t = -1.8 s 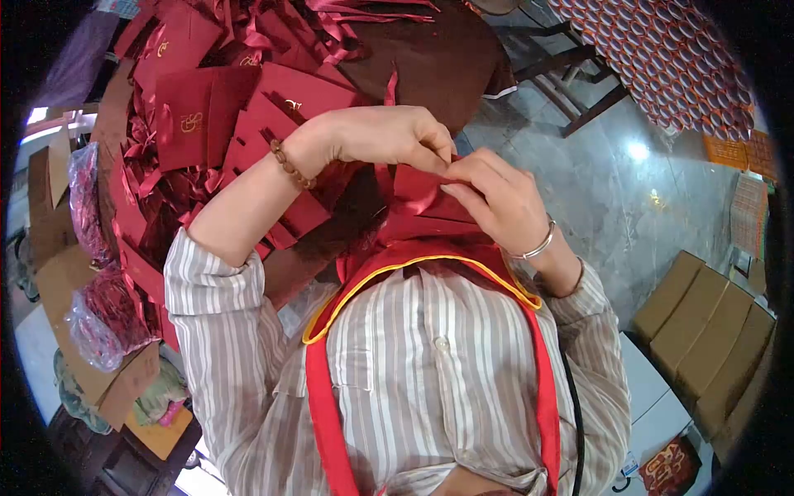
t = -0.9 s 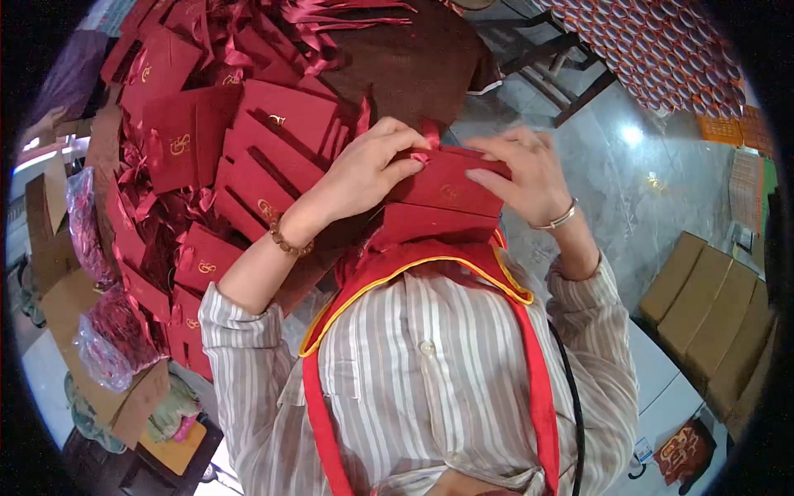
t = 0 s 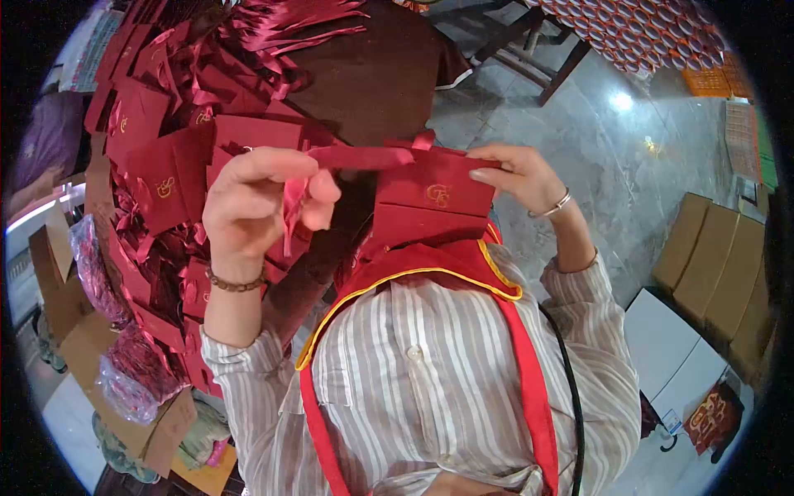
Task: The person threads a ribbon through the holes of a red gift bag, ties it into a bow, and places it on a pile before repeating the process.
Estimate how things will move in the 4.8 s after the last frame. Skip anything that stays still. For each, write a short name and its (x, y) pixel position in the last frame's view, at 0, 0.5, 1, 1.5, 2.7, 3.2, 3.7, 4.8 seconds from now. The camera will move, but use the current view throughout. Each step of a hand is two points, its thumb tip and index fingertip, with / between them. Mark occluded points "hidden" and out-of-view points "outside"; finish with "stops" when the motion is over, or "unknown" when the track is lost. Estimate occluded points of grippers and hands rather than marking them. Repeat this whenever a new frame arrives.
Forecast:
red gift bag with gold logo: (434, 195) (401, 188) (412, 194) (412, 194) (422, 197) stops
left hand: (276, 212)/(303, 151) (317, 188)/(349, 164) (407, 160)/(411, 148) (402, 151)/(402, 136) (422, 184)/(419, 170) stops
right hand: (476, 176)/(469, 163) (433, 163)/(427, 151) (436, 171)/(432, 160) (439, 174)/(442, 165) (445, 177)/(436, 168) (443, 175)/(440, 163) (446, 186)/(440, 169) (447, 191)/(436, 172)

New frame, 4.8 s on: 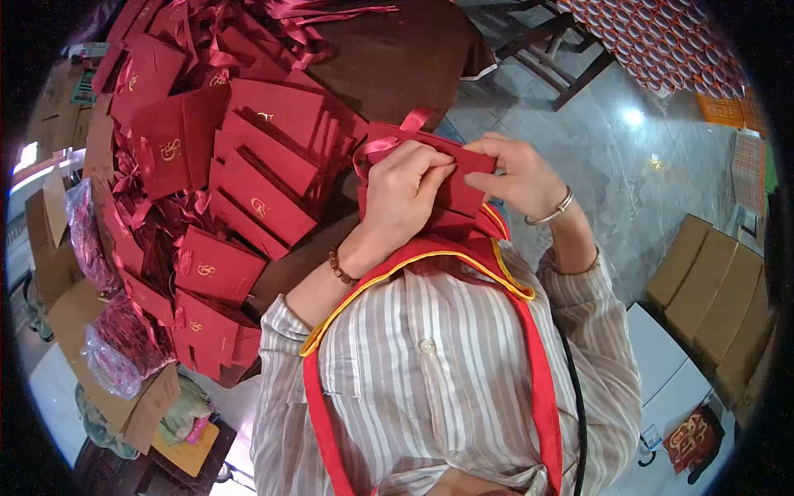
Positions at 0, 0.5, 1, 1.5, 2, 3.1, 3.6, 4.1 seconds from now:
red gift bag with gold logo: (447, 186) (454, 186) (461, 191) (463, 193) (460, 199) (458, 191) (459, 196) (457, 184)
left hand: (444, 168)/(443, 160) (446, 172)/(449, 166) (454, 175)/(455, 170) (456, 177)/(460, 173) (448, 181)/(452, 174) (453, 171)/(452, 165) (450, 189)/(455, 170) (452, 179)/(453, 169)
right hand: (470, 180)/(460, 159) (472, 177)/(463, 162) (473, 178)/(468, 165) (474, 179)/(477, 175) (468, 186)/(466, 187) (469, 179)/(461, 174) (473, 178)/(463, 174) (475, 174)/(467, 167)

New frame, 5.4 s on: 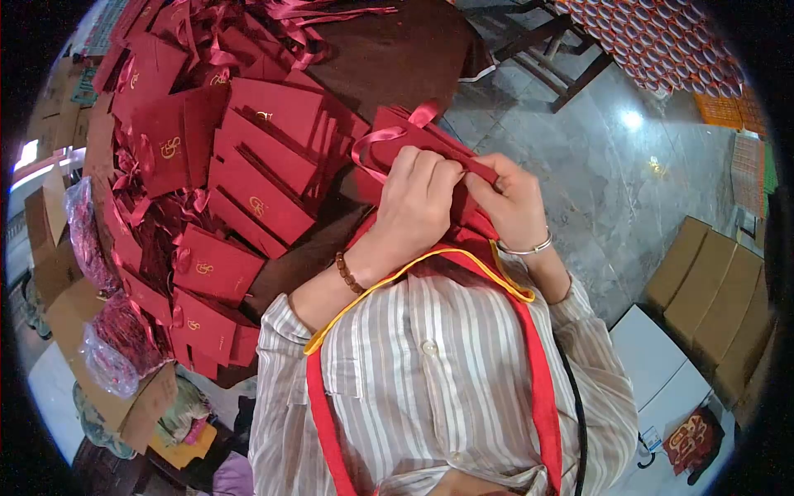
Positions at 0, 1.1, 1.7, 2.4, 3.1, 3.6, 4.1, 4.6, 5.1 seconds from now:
left hand: (455, 183)/(453, 170) (457, 175)/(454, 168) (461, 178)/(461, 175) (452, 164)/(453, 154) stops
right hand: (471, 178)/(465, 169) (480, 183)/(483, 171) (476, 183)/(488, 177) (474, 168)/(470, 159) (470, 171)/(464, 154) (470, 170)/(466, 157) (471, 172)/(472, 165) (472, 172)/(477, 166) (472, 175)/(469, 158)

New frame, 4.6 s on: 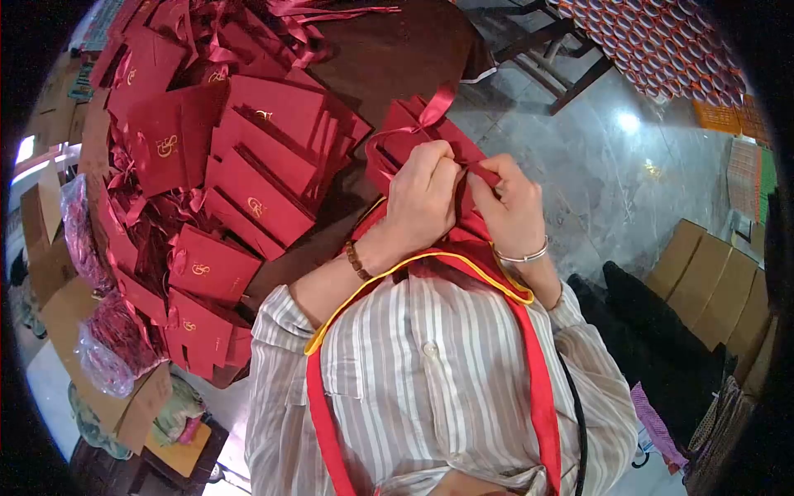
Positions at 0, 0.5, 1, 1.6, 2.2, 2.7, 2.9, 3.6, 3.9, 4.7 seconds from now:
red gift bag with gold logo: (440, 143) (447, 147) (441, 145) (439, 148) (429, 143) (428, 144) (428, 144) (425, 148) (430, 146) (438, 162)
red satin ribbon: (387, 133) (388, 134) (384, 137) (383, 126) (379, 128) (380, 128) (379, 127) (381, 130) (398, 123) (384, 155)
left hand: (456, 172)/(454, 166) (456, 168)/(456, 162) (450, 176)/(451, 164) (444, 162)/(442, 156) (449, 166)/(444, 165) (445, 166)/(442, 163) (446, 165)/(444, 163) (447, 173)/(447, 170) (448, 180)/(452, 174) (442, 192)/(439, 187)
right hand: (474, 177)/(479, 170) (474, 179)/(471, 162) (472, 184)/(470, 161) (470, 170)/(463, 160) (465, 169)/(461, 157) (465, 178)/(460, 162) (466, 178)/(461, 159) (466, 181)/(460, 163) (464, 184)/(467, 165) (471, 194)/(470, 172)

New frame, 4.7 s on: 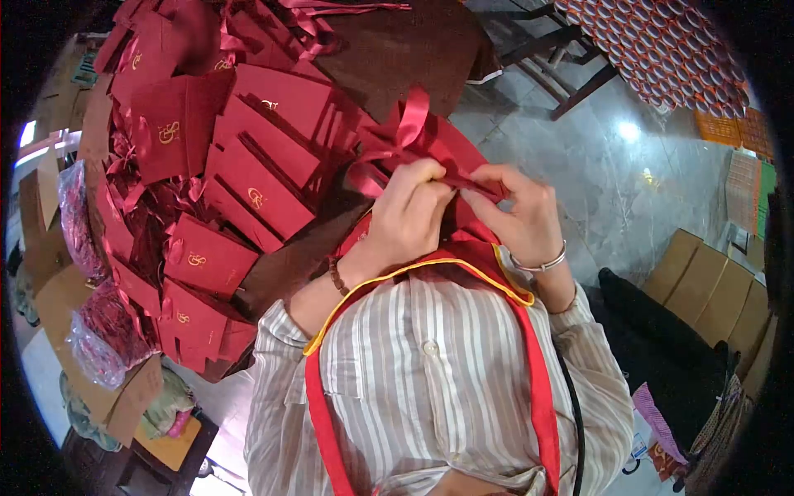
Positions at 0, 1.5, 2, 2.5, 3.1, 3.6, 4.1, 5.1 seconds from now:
red gift bag with gold logo: (444, 159) (356, 175) (325, 171) (315, 163) (425, 167) (438, 172) (442, 169) (409, 149)
red satin ribbon: (391, 149) (287, 226) (288, 178) (274, 148) (351, 125) (363, 124) (352, 130) (377, 132)
left hand: (446, 189)/(444, 184) (385, 243)/(390, 223) (363, 230)/(348, 226) (361, 206)/(345, 202) (424, 142)/(421, 132) (438, 139)/(435, 133) (437, 139)/(434, 135) (451, 161)/(453, 152)
right hand: (475, 192)/(476, 171) (432, 199)/(427, 192) (398, 199)/(390, 192) (382, 185)/(361, 168) (462, 123)/(447, 135) (472, 124)/(454, 134) (469, 134)/(459, 135) (480, 164)/(479, 151)

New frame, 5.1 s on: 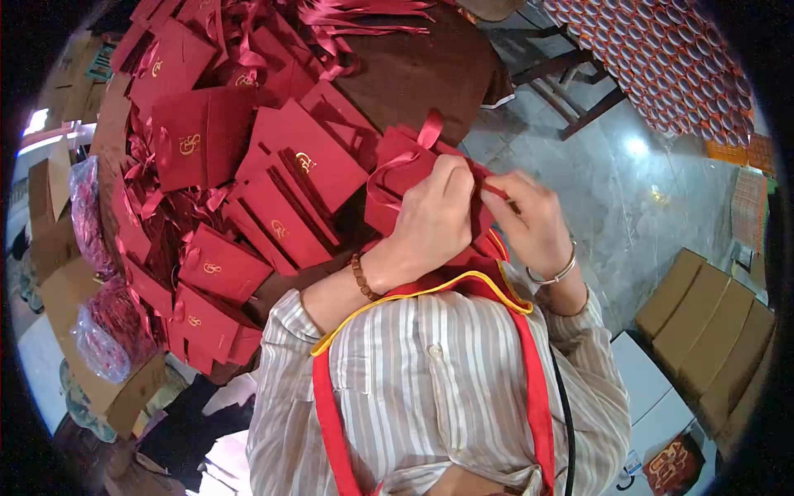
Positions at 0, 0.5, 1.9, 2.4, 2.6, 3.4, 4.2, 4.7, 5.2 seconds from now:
red gift bag with gold logo: (424, 180) (451, 173) (409, 220) (525, 213) (535, 194) (479, 175) (512, 167) (489, 186) (489, 191)
red satin ribbon: (395, 161) (396, 145) (485, 162) (560, 122) (549, 67) (478, 94) (544, 114) (517, 122) (518, 126)
red satin ribbon: hidden hidden hidden hidden hidden hidden (402, 12) (380, 47) (455, 3)
left hand: (462, 192)/(465, 185) (459, 186)/(465, 175) (543, 101)/(537, 88) (443, 144)/(462, 119) (497, 125)/(486, 63) (438, 166)/(433, 159) (418, 37)/(417, 31) (389, 9)/(390, 10) (463, 41)/(470, 26)
right hand: (489, 196)/(489, 184) (490, 190)/(489, 172) (456, 214)/(452, 202) (545, 153)/(525, 135) (544, 98)/(510, 47) (493, 136)/(502, 120) (542, 144)/(540, 149) (514, 150)/(508, 157) (514, 155)/(511, 162)

